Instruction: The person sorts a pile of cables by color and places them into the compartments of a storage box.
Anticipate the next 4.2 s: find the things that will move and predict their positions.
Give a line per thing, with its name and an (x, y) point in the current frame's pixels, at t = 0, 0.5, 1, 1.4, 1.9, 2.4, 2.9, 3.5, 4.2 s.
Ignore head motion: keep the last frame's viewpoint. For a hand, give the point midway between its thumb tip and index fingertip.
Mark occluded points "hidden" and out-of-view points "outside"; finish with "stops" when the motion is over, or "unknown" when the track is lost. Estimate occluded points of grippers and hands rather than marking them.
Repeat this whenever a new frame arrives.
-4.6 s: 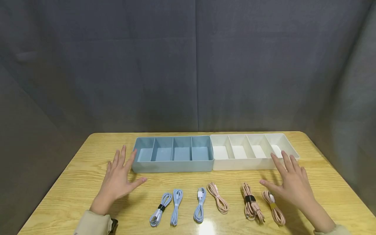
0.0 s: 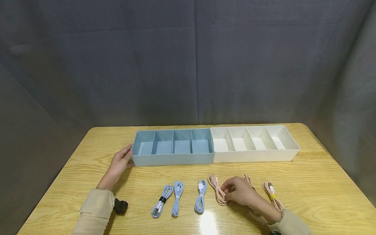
pink coiled cable: (217, 189) (216, 189) (215, 183) (215, 174) (215, 162) (212, 152) (210, 142) (212, 139) (220, 136)
right hand: (222, 190) (221, 189) (222, 181) (222, 173) (222, 163) (218, 153) (216, 144) (218, 142) (225, 138)

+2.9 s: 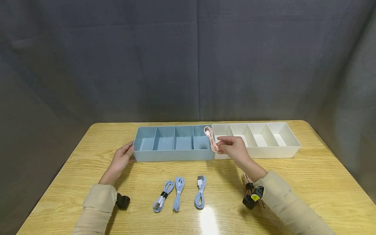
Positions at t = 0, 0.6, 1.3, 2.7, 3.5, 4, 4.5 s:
pink coiled cable: (211, 139) (214, 136) (221, 133) (216, 140) stops
right hand: (217, 141) (220, 138) (226, 135) (229, 141) (232, 148) (235, 154) (240, 160)

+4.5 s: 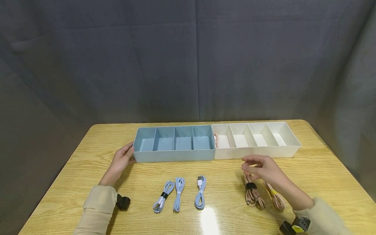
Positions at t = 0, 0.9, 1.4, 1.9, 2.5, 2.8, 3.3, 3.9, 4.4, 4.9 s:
pink cable with black strap: (253, 191) (253, 191) (253, 190) (253, 189) (252, 187) (252, 184) (254, 176) (254, 165) (254, 153) (251, 144)
right hand: (240, 160) (246, 170) (244, 174) (244, 175) (245, 173) (245, 169) (248, 161) (249, 152) (251, 142) (247, 134)

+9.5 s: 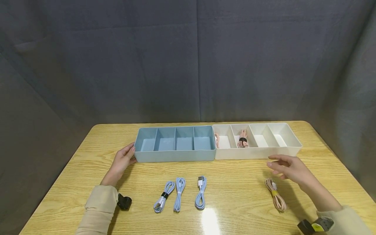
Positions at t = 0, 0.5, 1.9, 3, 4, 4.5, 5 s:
pink cable with yellow strap: (276, 195) (276, 195) (275, 195) (277, 189) (273, 169) (271, 158) (269, 148)
right hand: (265, 157) (270, 164) (267, 181) (269, 176) (266, 158) (265, 148) (264, 139)

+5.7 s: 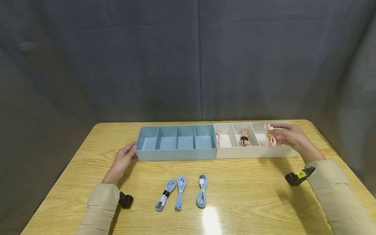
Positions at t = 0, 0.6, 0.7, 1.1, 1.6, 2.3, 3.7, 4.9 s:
pink cable with yellow strap: (270, 135) (261, 137) stops
left hand: (140, 142) (140, 142) (140, 142) (140, 142) (134, 141) (143, 150) (172, 180) (175, 181)
right hand: (265, 129) (267, 127) (269, 128) (272, 131) (279, 138) (297, 140) (286, 144) (287, 144)

